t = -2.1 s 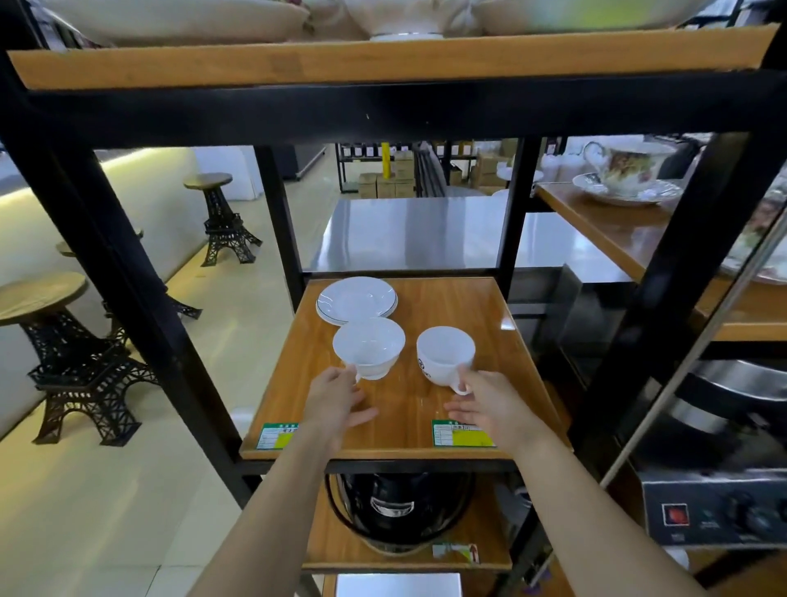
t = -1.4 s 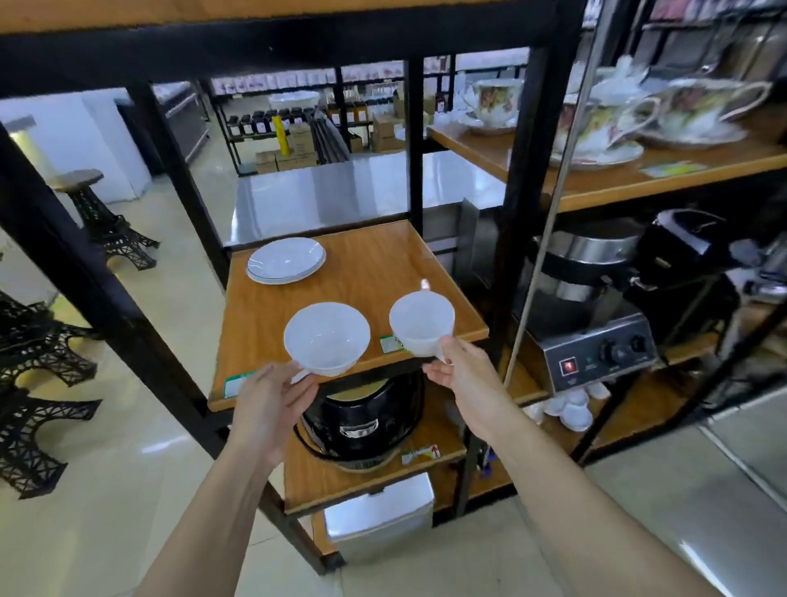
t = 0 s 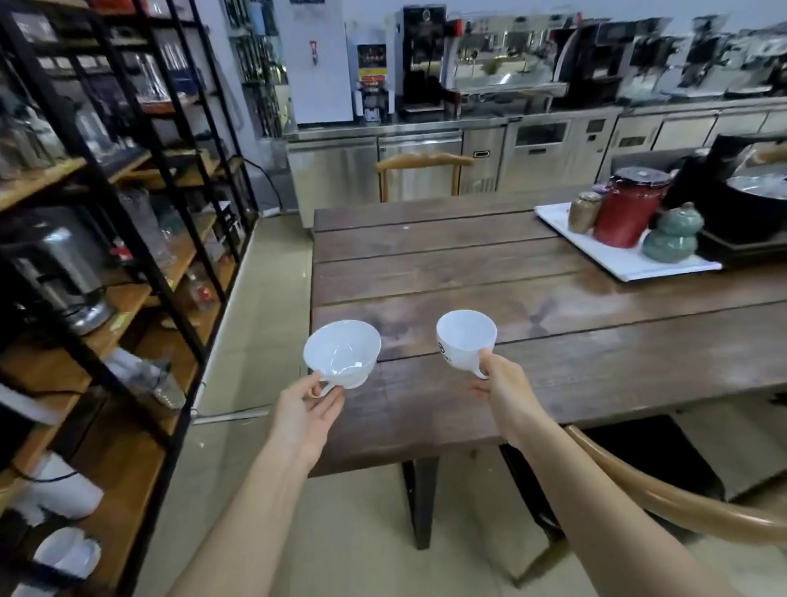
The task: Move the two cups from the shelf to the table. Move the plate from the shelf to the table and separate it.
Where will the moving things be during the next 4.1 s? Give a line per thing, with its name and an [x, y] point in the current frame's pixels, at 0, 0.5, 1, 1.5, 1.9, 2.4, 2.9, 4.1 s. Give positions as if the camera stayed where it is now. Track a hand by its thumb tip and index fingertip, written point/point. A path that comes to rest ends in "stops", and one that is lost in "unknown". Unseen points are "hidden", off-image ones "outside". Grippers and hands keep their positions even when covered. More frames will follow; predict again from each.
wide white cup: [342, 353] [392, 311] stops
small white cup with logo: [466, 338] [473, 303] [468, 309] stops
left hand: [324, 376]/[310, 393] [386, 325]/[387, 325] [389, 332]/[392, 334] [383, 330]/[374, 342] [283, 370]/[246, 363] unknown
right hand: [483, 355]/[472, 365] [485, 311]/[474, 316] [477, 321]/[472, 326] [483, 309]/[494, 317] [370, 338]/[382, 294] outside unknown

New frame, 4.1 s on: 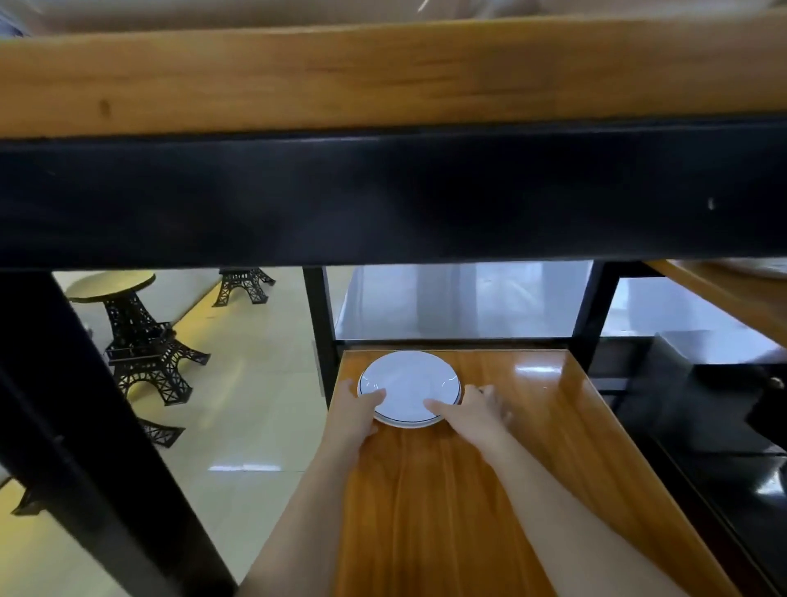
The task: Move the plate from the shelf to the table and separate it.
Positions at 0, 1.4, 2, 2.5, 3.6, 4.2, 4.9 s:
white saucer with dark rim: [409, 384] outside hidden hidden hidden hidden hidden
plain white plate: [409, 398] outside hidden hidden hidden hidden hidden
left hand: [382, 387]/[354, 378] outside unknown
right hand: [426, 394]/[459, 392] outside unknown

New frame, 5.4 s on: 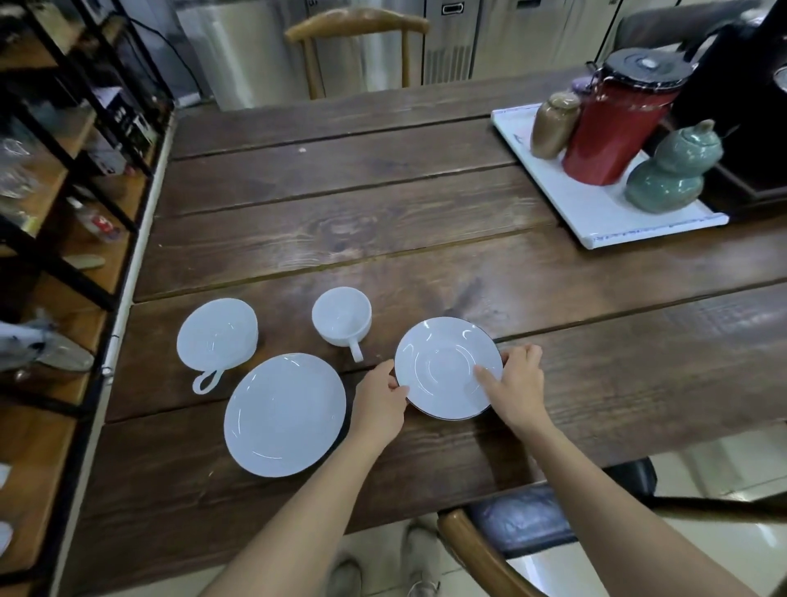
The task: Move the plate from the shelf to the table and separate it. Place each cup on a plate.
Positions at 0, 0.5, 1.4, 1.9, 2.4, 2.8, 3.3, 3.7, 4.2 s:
small white cup with logo: [342, 316] [342, 316] [348, 313] [436, 336] [450, 353] stops
left hand: [403, 381]/[401, 358] [345, 340]/[349, 323] [353, 337]/[329, 299] [440, 368]/[415, 321] [452, 386]/[429, 331] [393, 352]/[366, 289] [219, 361]/[171, 306] [221, 370]/[191, 315] [241, 380]/[214, 322]
right hand: [475, 369]/[498, 365] [468, 329]/[478, 320] [349, 342]/[361, 293] [436, 367]/[454, 317] [454, 383]/[466, 330] [447, 362]/[453, 291] [269, 367]/[279, 293] [221, 371]/[216, 310] [224, 384]/[217, 328]

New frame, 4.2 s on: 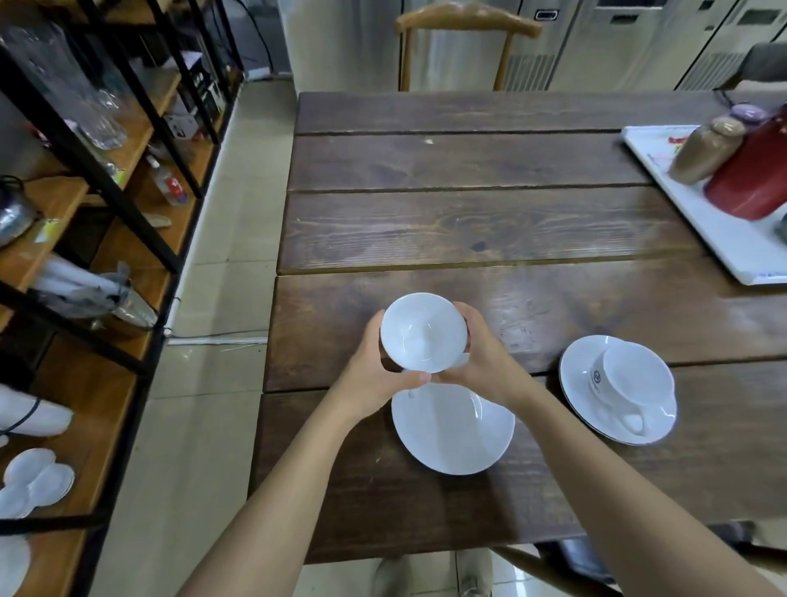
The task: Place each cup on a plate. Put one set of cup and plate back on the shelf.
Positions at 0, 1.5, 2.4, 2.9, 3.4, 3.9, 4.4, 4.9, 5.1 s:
wide white cup: [423, 334] [455, 397] [328, 426] outside hidden hidden hidden hidden hidden
plain white plate: [453, 421] [452, 418] [336, 452] outside hidden hidden hidden hidden hidden
left hand: [432, 372]/[401, 308] [418, 380]/[396, 386] [287, 459]/[277, 441] unknown
right hand: [421, 374]/[436, 318] [498, 385]/[493, 401] [362, 384]/[374, 382] outside unknown

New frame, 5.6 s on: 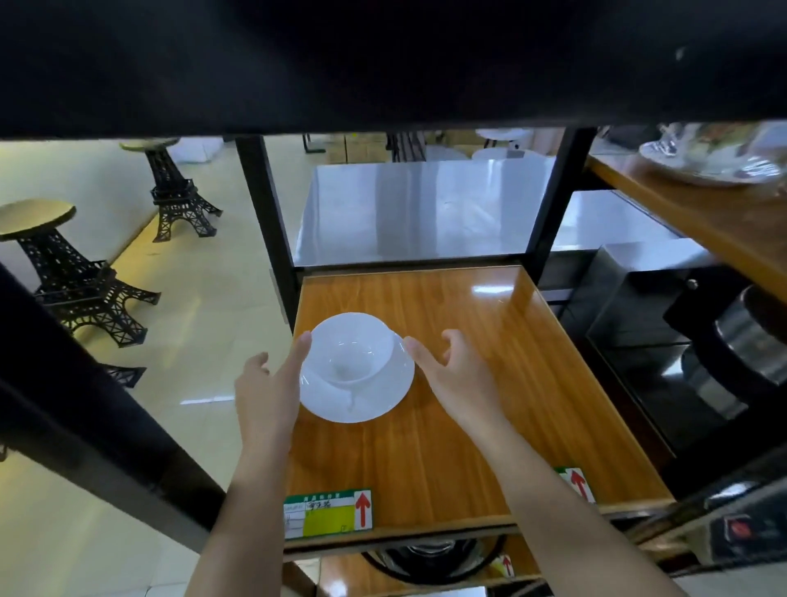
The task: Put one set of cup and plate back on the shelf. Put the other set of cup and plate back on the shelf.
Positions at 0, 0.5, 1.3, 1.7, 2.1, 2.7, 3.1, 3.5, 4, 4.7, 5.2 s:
small white cup with logo: hidden hidden hidden hidden hidden hidden hidden hidden hidden [632, 540] [519, 356]
white saucer with dark rim: hidden hidden hidden hidden hidden hidden hidden hidden hidden [627, 574] [515, 381]
left hand: [307, 332]/[277, 351] [503, 472]/[425, 395] unknown
right hand: [407, 336]/[441, 328] [557, 489]/[597, 404] unknown

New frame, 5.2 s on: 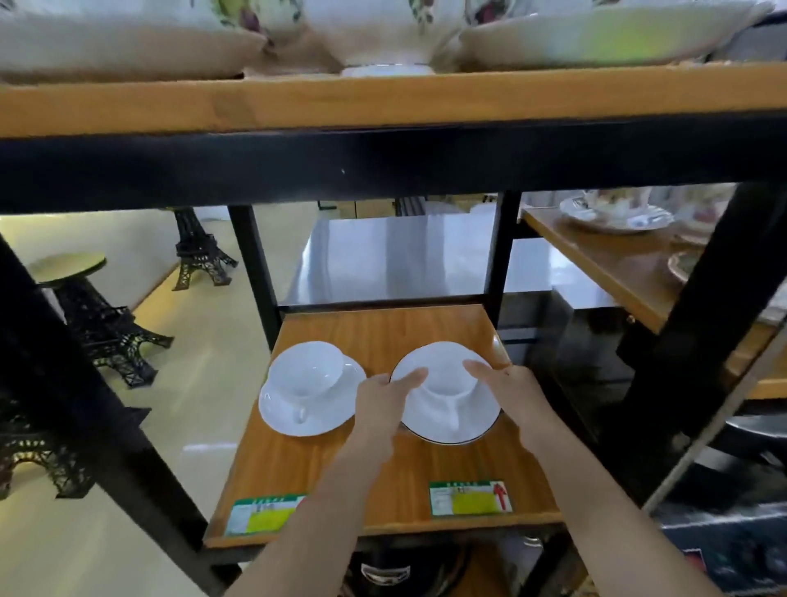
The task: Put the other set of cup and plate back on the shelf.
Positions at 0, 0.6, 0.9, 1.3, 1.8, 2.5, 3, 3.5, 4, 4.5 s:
wide white cup: [306, 374] [306, 374] [306, 374] [306, 374] [306, 374] [306, 374] [311, 372] [311, 374] [314, 372] [327, 367]
small white cup with logo: [448, 375] [443, 356] stops
white saucer with dark rim: [445, 399] [445, 378] stops
plain white plate: [312, 398] [312, 398] [312, 398] [312, 398] [312, 398] [312, 398] [312, 398] [312, 397] [316, 395] [328, 390]
left hand: [426, 365]/[415, 380] [428, 346]/[413, 363] [406, 342]/[401, 354] [457, 374]/[427, 338] [443, 374]/[422, 331] [263, 351]/[265, 351] [273, 350]/[290, 352] [273, 400]/[249, 391] [277, 401]/[267, 389] [288, 393]/[285, 380]
right hand: [464, 354]/[473, 365] [459, 340]/[471, 356] [477, 330]/[481, 338] [455, 370]/[462, 325] [465, 372]/[465, 326] [337, 389]/[345, 332] [331, 397]/[334, 338] [348, 382]/[370, 374] [352, 391]/[366, 380] [365, 392]/[374, 387]

